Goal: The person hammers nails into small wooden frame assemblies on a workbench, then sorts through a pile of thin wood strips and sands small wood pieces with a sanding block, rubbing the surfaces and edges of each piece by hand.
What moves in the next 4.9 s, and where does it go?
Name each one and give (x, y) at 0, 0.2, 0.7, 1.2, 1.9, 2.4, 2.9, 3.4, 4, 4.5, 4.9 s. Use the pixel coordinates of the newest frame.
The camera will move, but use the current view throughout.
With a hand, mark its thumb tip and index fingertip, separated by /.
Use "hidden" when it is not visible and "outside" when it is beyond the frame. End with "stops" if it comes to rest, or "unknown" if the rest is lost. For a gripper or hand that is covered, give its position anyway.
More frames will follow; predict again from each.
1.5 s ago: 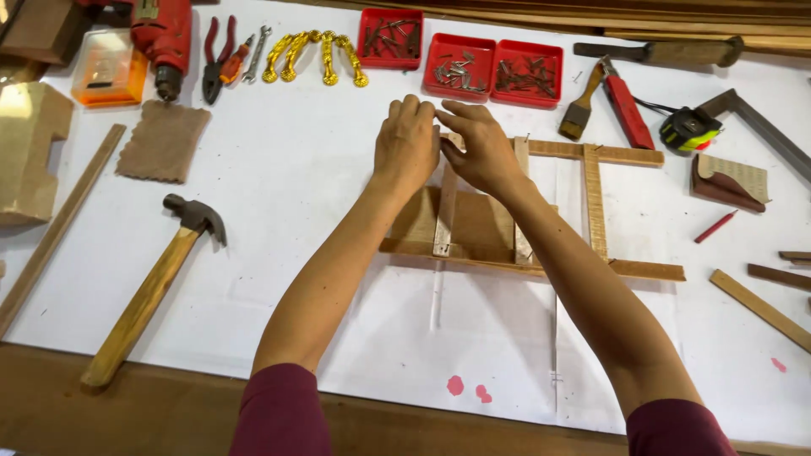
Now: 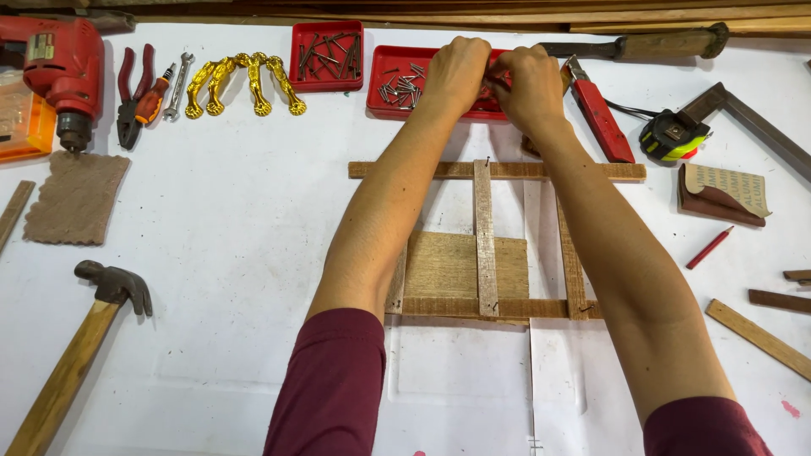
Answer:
ladder-shaped wooden frame with three rungs: (485, 238) (485, 238) (485, 238) (485, 238) (485, 238) (476, 240) (479, 245) (490, 279) (492, 272) (492, 268) (486, 294)
left hand: (477, 68)/(477, 63) (475, 73)/(476, 62) (485, 70)/(478, 60) (456, 87)/(445, 82) (344, 297)/(362, 286) (333, 328)/(346, 320) (335, 327)/(344, 321) (345, 368)/(354, 361) (406, 277)/(403, 274) (415, 235)/(413, 223) (400, 258)/(402, 258)
right hand: (490, 84)/(494, 73) (492, 80)/(492, 66) (498, 78)/(486, 59) (476, 110)/(467, 90) (412, 329)/(410, 293) (420, 334)/(415, 319) (421, 340)/(420, 321) (429, 384)/(431, 369) (474, 266)/(492, 252) (478, 240)/(495, 233) (481, 264)/(490, 254)

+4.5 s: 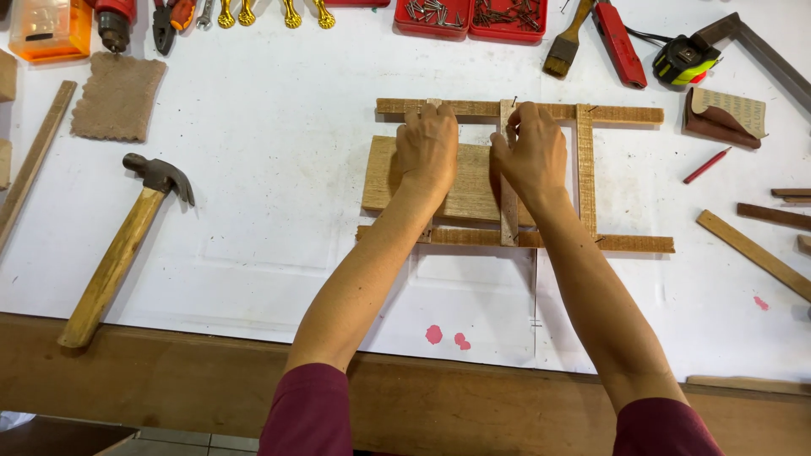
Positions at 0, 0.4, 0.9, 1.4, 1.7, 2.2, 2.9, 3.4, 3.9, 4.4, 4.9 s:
ladder-shaped wooden frame with three rungs: (509, 175) (503, 194) (495, 224) (502, 229) (504, 205) (503, 187) (492, 187) stops
left hand: (440, 138)/(438, 125) (426, 153)/(428, 152) (413, 179)/(414, 186) (401, 192)/(397, 192) (403, 168)/(401, 171) (406, 149)/(404, 150) (418, 115)/(433, 107) (410, 119)/(425, 111) (407, 116)/(407, 108) (400, 111)/(406, 102) (410, 110)/(410, 108)
right hand: (499, 136)/(515, 128) (501, 152)/(510, 143) (488, 186)/(498, 179) (463, 211)/(460, 192) (464, 186)/(461, 169) (458, 175)/(458, 149) (442, 124)/(446, 108) (441, 124)/(447, 108) (419, 132)/(411, 109) (430, 106)/(420, 91) (426, 118)/(419, 94)

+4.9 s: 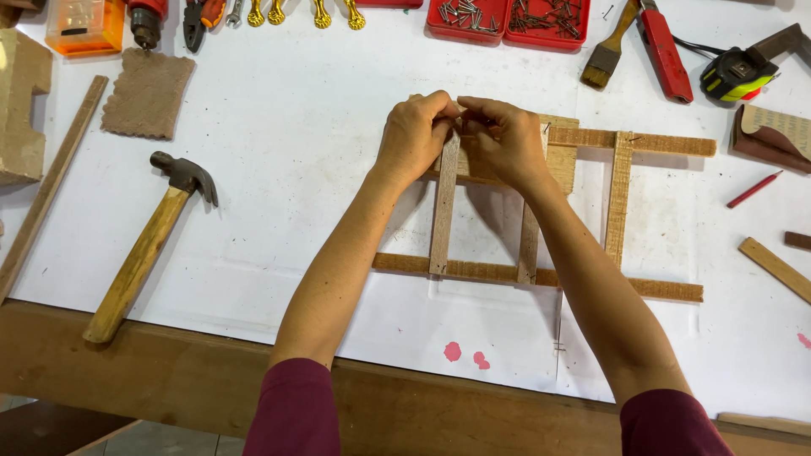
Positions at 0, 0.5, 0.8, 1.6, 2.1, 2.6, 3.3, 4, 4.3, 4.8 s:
claw hammer with wooden handle: (150, 239) (150, 239) (150, 239) (150, 239) (150, 239) (143, 246) (182, 231) (374, 143) (406, 135) (407, 141)
small metal nail: hidden hidden hidden hidden (355, 123) (189, 185) (203, 167) (435, 89) (472, 106) (457, 122)
left hand: (452, 118)/(452, 115) (452, 112)/(452, 112) (450, 112)/(451, 112) (452, 118)/(455, 116) (352, 133)/(347, 126) (199, 198)/(187, 180) (215, 191)/(203, 162) (404, 122)/(393, 107) (436, 116)/(428, 115) (437, 125)/(429, 119)
right hand: (468, 126)/(463, 101) (459, 124)/(457, 96) (460, 125)/(458, 95) (463, 123)/(457, 92) (367, 130)/(357, 116) (203, 187)/(193, 180) (219, 170)/(203, 162) (442, 86)/(437, 79) (481, 107)/(477, 103) (465, 122)/(463, 114)

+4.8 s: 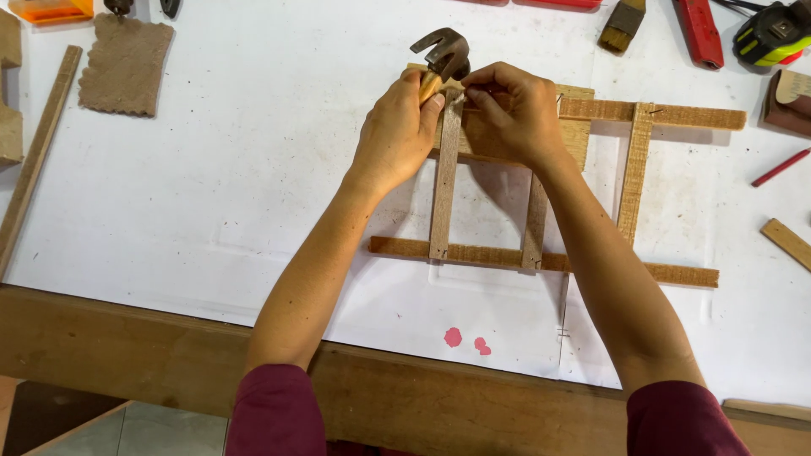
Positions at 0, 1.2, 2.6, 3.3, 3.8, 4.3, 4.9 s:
claw hammer with wooden handle: (405, 117) (400, 119) (403, 140) (402, 134) (400, 136) (399, 137) (395, 120)
left hand: (439, 96)/(430, 88) (432, 100)/(419, 92) (449, 103)/(433, 68) (445, 109)/(431, 77) (443, 107)/(428, 81) (438, 111)/(425, 87) (424, 109)/(416, 75)
right hand: (471, 91)/(469, 81) (466, 91)/(466, 85) (467, 92)/(470, 90) (465, 96)/(468, 90) (465, 96)/(467, 93) (463, 94)/(466, 91) (471, 110)/(476, 87)

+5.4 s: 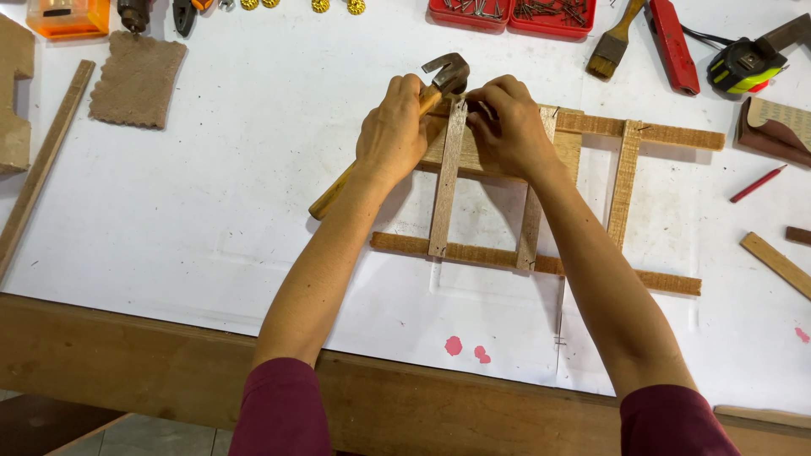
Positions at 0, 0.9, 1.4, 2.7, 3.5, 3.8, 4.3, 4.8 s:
claw hammer with wooden handle: (394, 133) (405, 136) (407, 138) (405, 146) (388, 150) (350, 168) (254, 116) (231, 41)
left hand: (421, 122)/(416, 95) (445, 108)/(432, 85) (449, 109)/(437, 78) (448, 115)/(435, 92) (433, 114)/(415, 96) (391, 139)/(381, 110) (304, 101)/(300, 66) (283, 46)/(286, 12)
right hand: (469, 119)/(471, 101) (467, 106)/(472, 98) (467, 107)/(472, 100) (465, 105)/(471, 97) (469, 102)/(469, 87) (429, 118)/(417, 60) (337, 106)/(308, 56) (311, 55)/(279, 7)

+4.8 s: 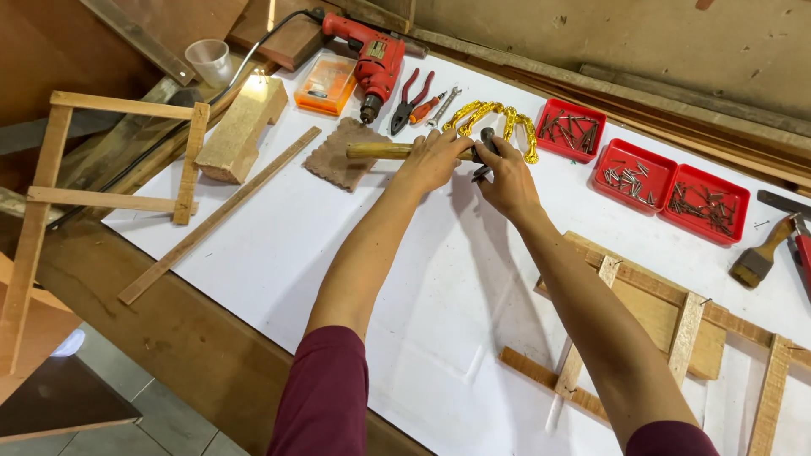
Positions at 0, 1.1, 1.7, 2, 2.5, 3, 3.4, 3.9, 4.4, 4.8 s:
ladder-shaped wooden frame with three rungs: (677, 370) (677, 370) (677, 370) (656, 350) (651, 333) (505, 270) (302, 252) (108, 210) (32, 154) outside
small metal nail: (616, 262) (616, 262) (616, 262) (616, 262) (607, 242) (402, 188) (154, 221) hidden hidden hidden
left hand: (456, 166)/(470, 145) (530, 183)/(548, 166) (683, 342)/(710, 318) (664, 369)/(657, 339) (640, 349)/(649, 320) (513, 297)/(507, 259) (340, 275)/(317, 240) (163, 230)/(114, 197) (89, 173)/(32, 138) (50, 142)/outside
right hand: (480, 179)/(475, 143) (541, 199)/(539, 178) (721, 346)/(727, 328) (711, 380)/(760, 358) (721, 376)/(749, 344) (578, 287)/(613, 251) (385, 236)/(383, 193) (210, 188)/(166, 133) (150, 145)/(78, 87) (127, 122)/(44, 58)

